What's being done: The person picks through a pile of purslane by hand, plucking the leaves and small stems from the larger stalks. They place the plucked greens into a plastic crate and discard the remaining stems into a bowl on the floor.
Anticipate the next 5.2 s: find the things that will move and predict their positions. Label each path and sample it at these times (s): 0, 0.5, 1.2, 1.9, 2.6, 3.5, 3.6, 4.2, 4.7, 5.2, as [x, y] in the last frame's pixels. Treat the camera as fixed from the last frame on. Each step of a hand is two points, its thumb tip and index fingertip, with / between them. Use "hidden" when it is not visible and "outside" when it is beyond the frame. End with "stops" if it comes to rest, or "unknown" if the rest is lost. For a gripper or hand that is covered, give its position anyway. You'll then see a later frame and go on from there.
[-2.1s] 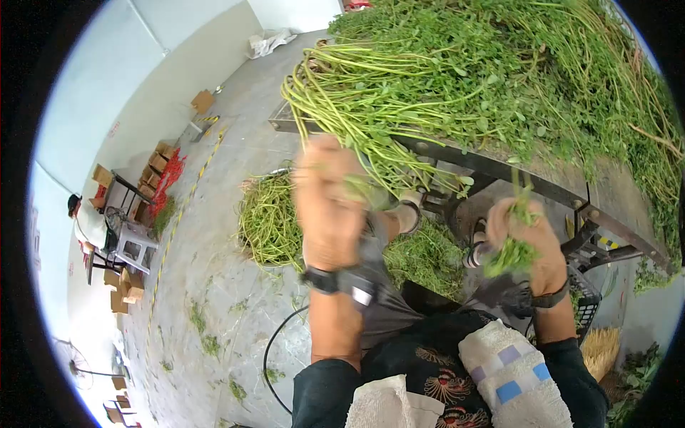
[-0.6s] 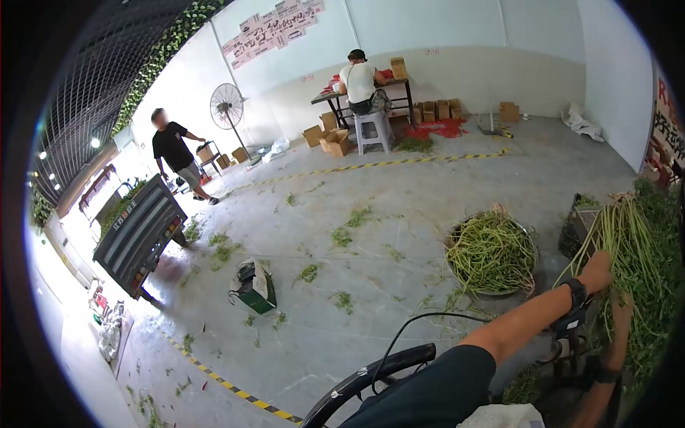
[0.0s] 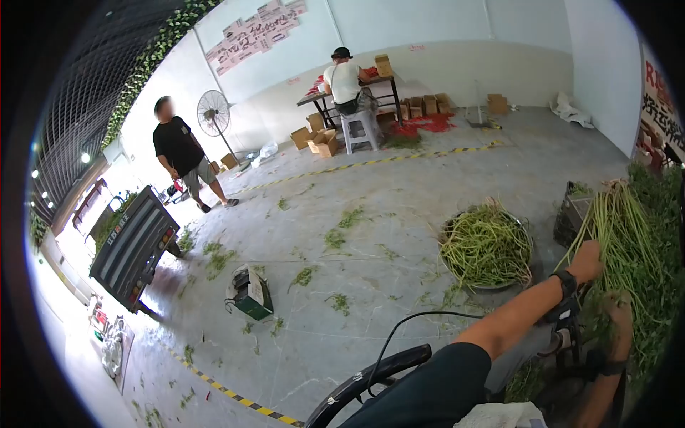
handful of leafy purslane sprigs: [618, 302] [610, 310] [619, 342] [603, 397] [585, 417] [578, 420] [595, 407] [604, 347] [602, 298] [593, 285]
bundle of long purslane stalks: [621, 235] [621, 235] [621, 235] [621, 235] [621, 235] [619, 252] [618, 250] [614, 237] [615, 239] [620, 239]
left hand: [601, 266]/[592, 258] [609, 298]/[613, 286] [603, 330]/[611, 321] [564, 301]/[570, 299] [579, 228]/[583, 205] [605, 249]/[610, 243] [605, 242]/[609, 236] [596, 241]/[600, 232] [596, 262]/[601, 258] [598, 260]/[601, 257]
right hand: [606, 293]/[606, 293] [600, 302]/[601, 297] [611, 339]/[613, 334] [610, 381]/[612, 375] [592, 404]/[591, 402] [584, 404]/[583, 403] [599, 389]/[598, 390] [624, 273]/[624, 273] [607, 270]/[606, 274] [610, 270]/[611, 278]

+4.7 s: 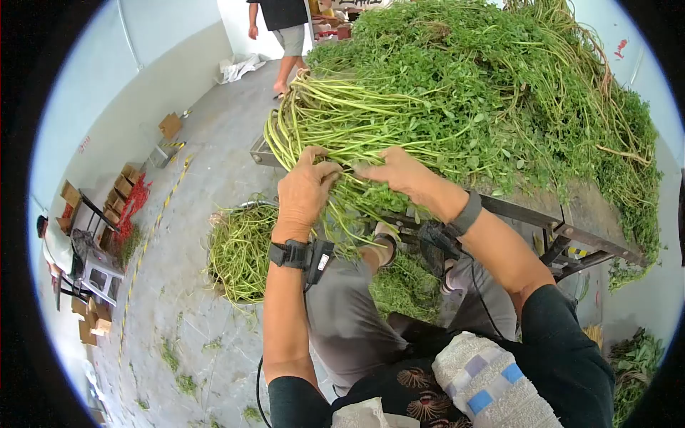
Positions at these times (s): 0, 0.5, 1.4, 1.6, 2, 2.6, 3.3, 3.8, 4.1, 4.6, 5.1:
handful of leafy purslane sprigs: [379, 197] [355, 195] [450, 113] [423, 124] [458, 151] [500, 189] [469, 238] [445, 203] [442, 192] [432, 204] [364, 218]
bundle of long purslane stalks: [332, 134] [336, 127] [347, 131] [339, 130] stops
left hand: [333, 177]/[334, 168] [334, 173]/[334, 166] [348, 151]/[347, 149] [347, 159]/[343, 153] [358, 173]/[346, 175] [360, 177]/[344, 180] [357, 175]/[350, 162] [348, 184]/[345, 176] [353, 182]/[345, 179] [354, 198]/[355, 180] [341, 203]/[345, 195]
right hand: [352, 173]/[356, 173] [356, 164]/[367, 167] [432, 118]/[431, 110] [417, 131]/[405, 111] [400, 187]/[402, 175] [509, 150]/[497, 158] [453, 211]/[454, 212] [424, 172]/[419, 162] [424, 164]/[419, 153] [408, 170]/[404, 170] [356, 182]/[347, 193]

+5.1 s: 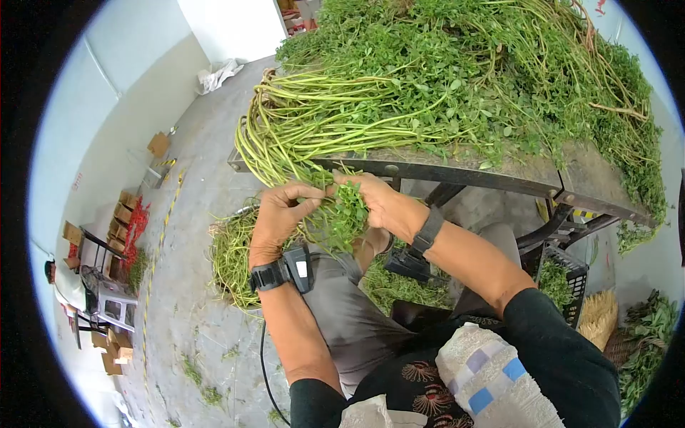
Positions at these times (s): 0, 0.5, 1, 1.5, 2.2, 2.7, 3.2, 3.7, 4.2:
handful of leafy purslane sprigs: [346, 212] [352, 213] [364, 216] [413, 242] [499, 163] [493, 198] [484, 232] [498, 233] [507, 236]
bundle of long purslane stalks: [310, 128] [309, 127] [311, 129] [319, 131] [330, 134] [326, 136] [326, 134] [334, 141] [328, 147]
left hand: [317, 201]/[319, 193] [300, 173]/[303, 172] [302, 159]/[301, 152] [347, 164]/[345, 144] [340, 163]/[344, 147] [341, 158]/[342, 139] [343, 164]/[345, 146] [352, 172]/[353, 154] [458, 229]/[451, 228]
right hand: [331, 177]/[325, 189] [336, 180]/[332, 187] [344, 187]/[333, 185] [389, 226]/[381, 213] [492, 126]/[480, 119] [435, 196]/[423, 177] [466, 213]/[466, 208] [488, 202]/[483, 198] [491, 222]/[487, 208]

